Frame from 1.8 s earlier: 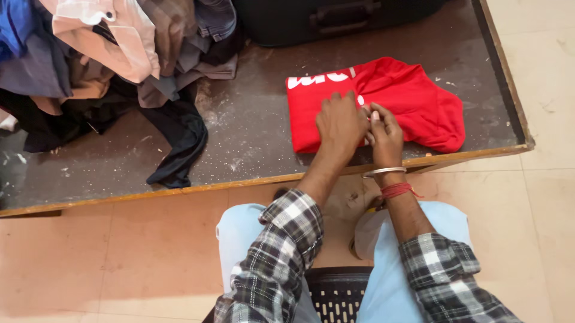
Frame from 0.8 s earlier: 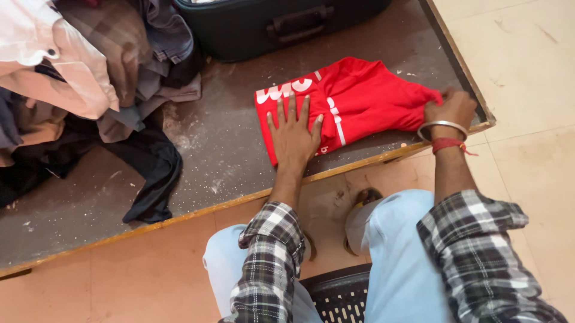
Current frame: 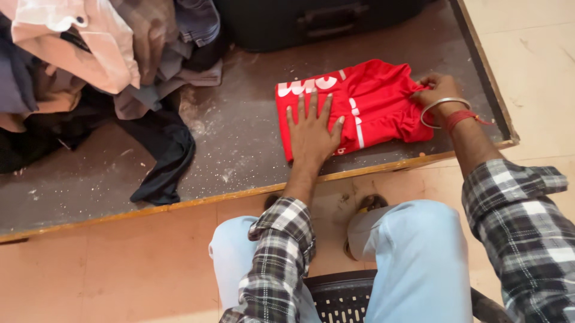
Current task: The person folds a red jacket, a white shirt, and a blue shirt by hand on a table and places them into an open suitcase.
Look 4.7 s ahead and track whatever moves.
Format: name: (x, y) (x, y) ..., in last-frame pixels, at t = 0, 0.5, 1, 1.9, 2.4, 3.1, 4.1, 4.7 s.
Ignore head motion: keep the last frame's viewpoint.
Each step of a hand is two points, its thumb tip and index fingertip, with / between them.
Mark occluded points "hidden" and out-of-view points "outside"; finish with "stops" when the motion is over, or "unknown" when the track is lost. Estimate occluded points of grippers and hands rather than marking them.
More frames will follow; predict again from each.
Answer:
red zip jacket: (355, 108) (321, 113) (313, 104) (317, 113) (305, 112) (305, 114) (314, 123) (328, 129)
left hand: (341, 119)/(328, 95) (293, 98)/(298, 81) (304, 118)/(266, 103) (316, 127)/(268, 119) (279, 125)/(257, 107) (311, 137)/(290, 110) (301, 138)/(262, 133) (310, 130)/(294, 119)
right hand: (411, 96)/(415, 88) (298, 84)/(305, 66) (341, 78)/(353, 60) (354, 106)/(367, 86) (330, 76)/(328, 65) (306, 118)/(297, 92) (337, 105)/(350, 99) (347, 122)/(349, 115)

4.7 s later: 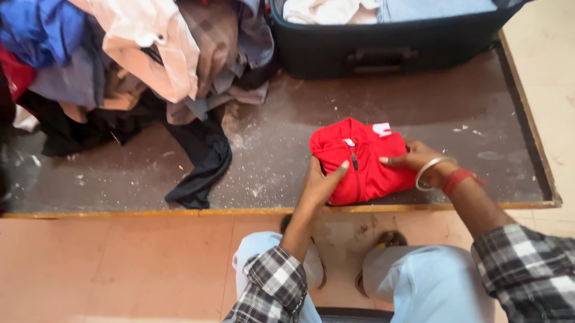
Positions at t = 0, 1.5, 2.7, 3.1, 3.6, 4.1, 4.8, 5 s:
red zip jacket: (361, 161) outside (318, 13) (318, 18) (338, 15) stops
white long-sleeved shirt: (148, 43) (148, 43) (148, 43) (148, 43) (148, 43) (135, 8) (130, 20) (171, 48)
left hand: (346, 162)/(330, 148) outside (327, 29)/(314, 8) (325, 31)/(314, 8) (306, 1)/outside (166, 41)/(98, 36) (215, 74)/(193, 64) (287, 116)/(274, 94)
right hand: (382, 159)/(383, 151) outside (333, 37)/(334, 11) (331, 39)/(331, 13) (340, 3)/outside (426, 66)/(420, 64) (362, 140)/(357, 131) (330, 116)/(325, 97)

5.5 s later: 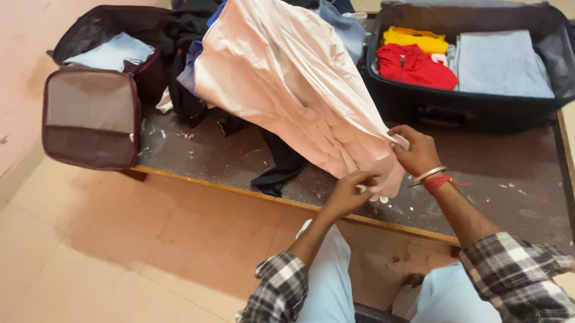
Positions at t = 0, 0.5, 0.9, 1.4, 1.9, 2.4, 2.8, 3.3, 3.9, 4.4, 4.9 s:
white long-sleeved shirt: (296, 90) (383, 153) (391, 178) (402, 178) (407, 181) (422, 185) (400, 181) (397, 184) (384, 181) (404, 180) (419, 190)
left hand: (375, 190)/(379, 174) (327, 194)/(329, 184) (354, 207)/(354, 186) (360, 209)/(360, 198) (371, 211)/(367, 209) (351, 195)/(351, 182) (349, 201)/(350, 188) (344, 186)/(344, 189) (363, 201)/(358, 198) (360, 187)/(353, 189) (316, 195)/(313, 187)
right hand: (391, 144)/(390, 131) (533, 187)/(536, 179) (506, 212)/(536, 202) (425, 244)/(426, 218) (457, 227)/(450, 213) (517, 228)/(512, 202) (510, 221)/(522, 210) (473, 255)/(462, 232) (439, 179)/(448, 176) (484, 183)/(495, 179) (424, 274)/(442, 263)

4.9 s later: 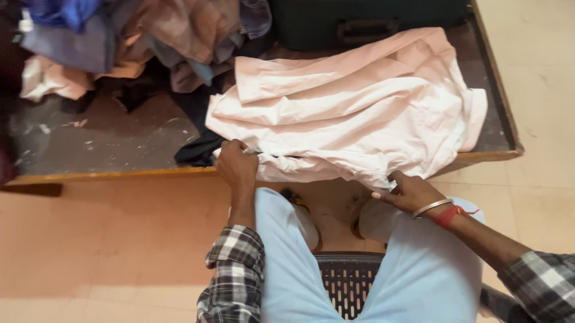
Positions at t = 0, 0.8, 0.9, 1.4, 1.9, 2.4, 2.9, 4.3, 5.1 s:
white long-sleeved shirt: (350, 115) (346, 116) (351, 117) (353, 119) (367, 113) (366, 106) (354, 109) (357, 120) (359, 133)
left hand: (248, 154)/(244, 147) (224, 139)/(194, 128) (239, 133)/(206, 115) (213, 127)/(203, 121) (247, 140)/(230, 116) (243, 67)/(247, 64) (257, 69)/(251, 38) (231, 182)/(228, 180) (212, 183)/(200, 173)
right hand: (376, 197)/(390, 181) (459, 170)/(476, 166) (457, 164)/(461, 174) (454, 158)/(450, 163) (498, 135)/(517, 132) (460, 99)/(481, 72) (456, 82)/(464, 72) (442, 199)/(437, 190) (505, 175)/(506, 171)

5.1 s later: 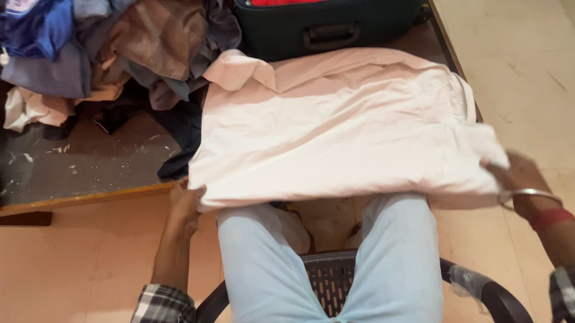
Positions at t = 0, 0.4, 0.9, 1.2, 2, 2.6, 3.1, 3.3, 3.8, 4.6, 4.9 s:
white long-sleeved shirt: (341, 130) (342, 128) (342, 127) (344, 126) (351, 128) (337, 117) (337, 114) (334, 110) (338, 112) (333, 120) (335, 123)
left hand: (203, 187)/(193, 179) (192, 178)/(176, 170) (462, 238)/(434, 195) (483, 201)/(450, 179) (444, 241)/(433, 213) (204, 155)/(203, 149) (214, 161)/(208, 146) (196, 163)/(197, 155) (203, 150)/(203, 149) (229, 193)/(225, 189) (231, 187)/(232, 188)
right hand: (484, 161)/(486, 158) (485, 170)/(477, 150) (474, 150)/(471, 145) (496, 146)/(482, 141) (516, 175)/(490, 157) (408, 165)/(419, 147) (414, 133)/(424, 125) (426, 125)/(429, 126) (417, 124)/(430, 114) (373, 165)/(380, 168) (375, 171)/(377, 170)

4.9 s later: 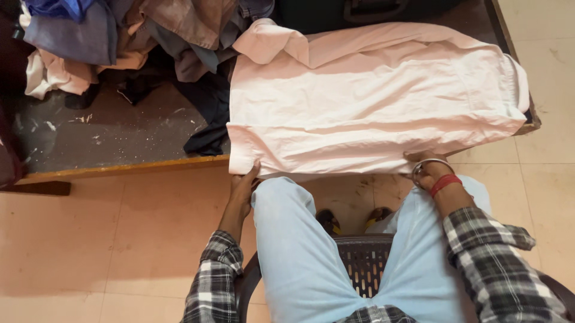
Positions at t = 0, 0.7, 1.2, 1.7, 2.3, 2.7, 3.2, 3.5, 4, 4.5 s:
white long-sleeved shirt: (373, 99) (382, 105) (380, 101) (390, 76) (387, 79) (386, 75) (374, 80) (373, 79) (371, 81) (370, 84)
left hand: (260, 162)/(258, 163) (255, 142)/(239, 136) (250, 144)/(242, 145) (250, 110)/(223, 87) (248, 97)/(243, 103) (259, 100)/(241, 95) (282, 127)/(277, 109) (281, 140)/(279, 120) (264, 118)/(261, 106) (272, 96)/(269, 96)
right hand: (409, 153)/(411, 152) (437, 164)/(485, 142) (453, 142)/(450, 142) (455, 108)/(474, 88) (444, 111)/(446, 104) (434, 105)/(444, 89) (426, 122)/(429, 103) (467, 123)/(490, 90) (494, 123)/(493, 110) (500, 108)/(495, 103)

